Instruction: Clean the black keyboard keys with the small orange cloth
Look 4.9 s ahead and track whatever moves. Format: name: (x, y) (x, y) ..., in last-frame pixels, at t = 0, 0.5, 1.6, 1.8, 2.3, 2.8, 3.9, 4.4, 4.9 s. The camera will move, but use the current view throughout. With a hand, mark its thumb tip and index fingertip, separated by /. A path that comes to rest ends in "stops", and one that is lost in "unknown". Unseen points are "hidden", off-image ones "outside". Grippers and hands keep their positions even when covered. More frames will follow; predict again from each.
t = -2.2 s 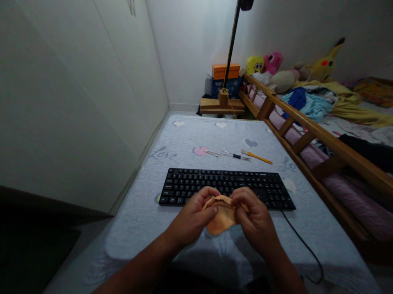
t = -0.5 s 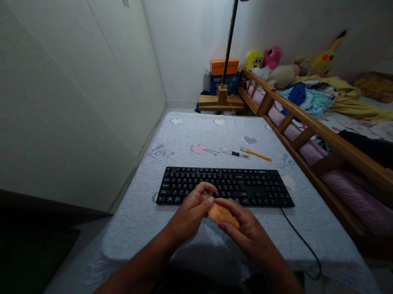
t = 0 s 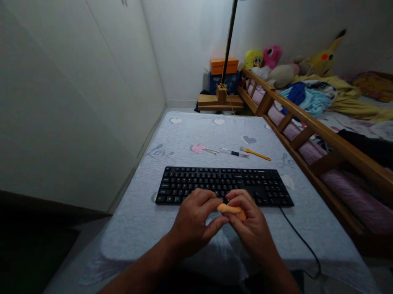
small orange cloth: (231, 211) (228, 212) (223, 206) (226, 207) (232, 204) (228, 202) (202, 169) (210, 170) (203, 169)
left hand: (226, 216)/(224, 208) (219, 203)/(214, 217) (209, 207)/(216, 207) (220, 213)/(218, 217) (218, 223)/(230, 204) (220, 205)/(220, 211) (171, 149)/(171, 150) stops
right hand: (224, 211)/(228, 211) (222, 220)/(223, 198) (230, 208)/(224, 207) (228, 204)/(227, 205) (223, 204)/(227, 199) (222, 201)/(222, 200) (199, 168)/(199, 171) (209, 170)/(208, 174) (203, 169)/(202, 174)

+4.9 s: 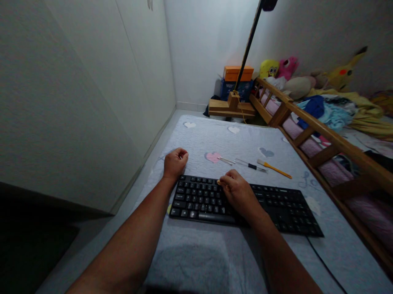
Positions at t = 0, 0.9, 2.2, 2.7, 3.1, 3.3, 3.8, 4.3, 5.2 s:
small orange cloth: (220, 182) (218, 181) (250, 186) (249, 186) (262, 187) (252, 186) (261, 187) (245, 185) (265, 189)
right hand: (220, 182)/(219, 187) (219, 182)/(217, 186) (252, 185)/(248, 188) (251, 185)/(246, 188) (264, 185)/(259, 188) (254, 185)/(250, 188) (262, 187)/(258, 189) (246, 184)/(241, 189) (268, 189)/(261, 190)

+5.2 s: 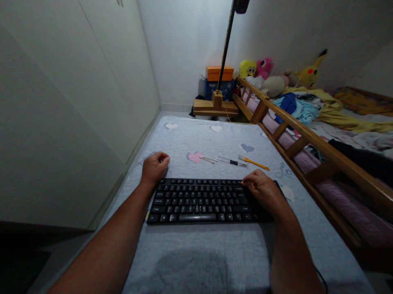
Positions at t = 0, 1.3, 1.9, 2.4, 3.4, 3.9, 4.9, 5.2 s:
small orange cloth: (245, 184) (259, 183) (256, 183) (250, 182) (211, 187) (211, 189) (208, 190) (215, 188)
right hand: (248, 183)/(242, 185) (260, 184)/(255, 184) (257, 183)/(253, 184) (251, 182)/(247, 183) (215, 187)/(208, 190) (216, 188)/(210, 192) (210, 188)/(206, 193) (219, 188)/(214, 192)

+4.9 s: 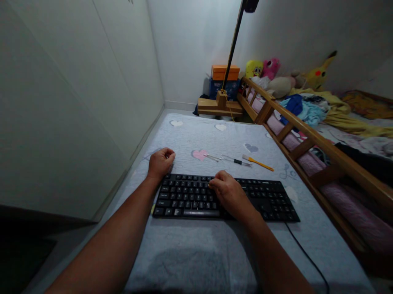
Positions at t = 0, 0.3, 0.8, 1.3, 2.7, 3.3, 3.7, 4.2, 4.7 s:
small orange cloth: (212, 187) (220, 186) (211, 186) (217, 186) (209, 187) (230, 188) (237, 185) (241, 188) (241, 188)
right hand: (214, 186)/(210, 190) (223, 186)/(218, 189) (214, 186)/(211, 190) (223, 187)/(215, 188) (217, 189)/(209, 191) (237, 188)/(229, 190) (243, 187)/(235, 188) (247, 190)/(240, 191) (248, 189)/(240, 190)

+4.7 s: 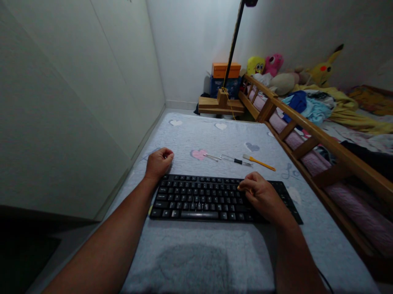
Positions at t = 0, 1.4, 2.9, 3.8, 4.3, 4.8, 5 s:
small orange cloth: (240, 189) (253, 190) (254, 195) (261, 199) (259, 193) (266, 187) (264, 188)
right hand: (248, 190)/(240, 191) (260, 193)/(252, 194) (261, 199)/(252, 198) (268, 201)/(260, 201) (265, 194)/(256, 194) (271, 189)/(263, 189) (269, 191)/(262, 189)

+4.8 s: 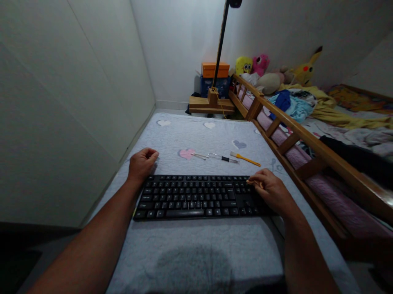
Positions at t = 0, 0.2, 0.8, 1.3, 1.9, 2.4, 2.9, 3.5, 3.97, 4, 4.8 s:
small orange cloth: (250, 182) (249, 184) (249, 187) (245, 189) (247, 191) (237, 186) (240, 185) (242, 190) (245, 191) (245, 193) (250, 184)
right hand: (254, 184)/(248, 184) (253, 186)/(247, 185) (254, 189)/(247, 188) (251, 191)/(243, 190) (254, 192)/(245, 193) (242, 187)/(235, 187) (245, 187)/(237, 186) (248, 191)/(240, 190) (251, 193)/(243, 193) (252, 194)/(243, 194) (254, 186)/(247, 186)

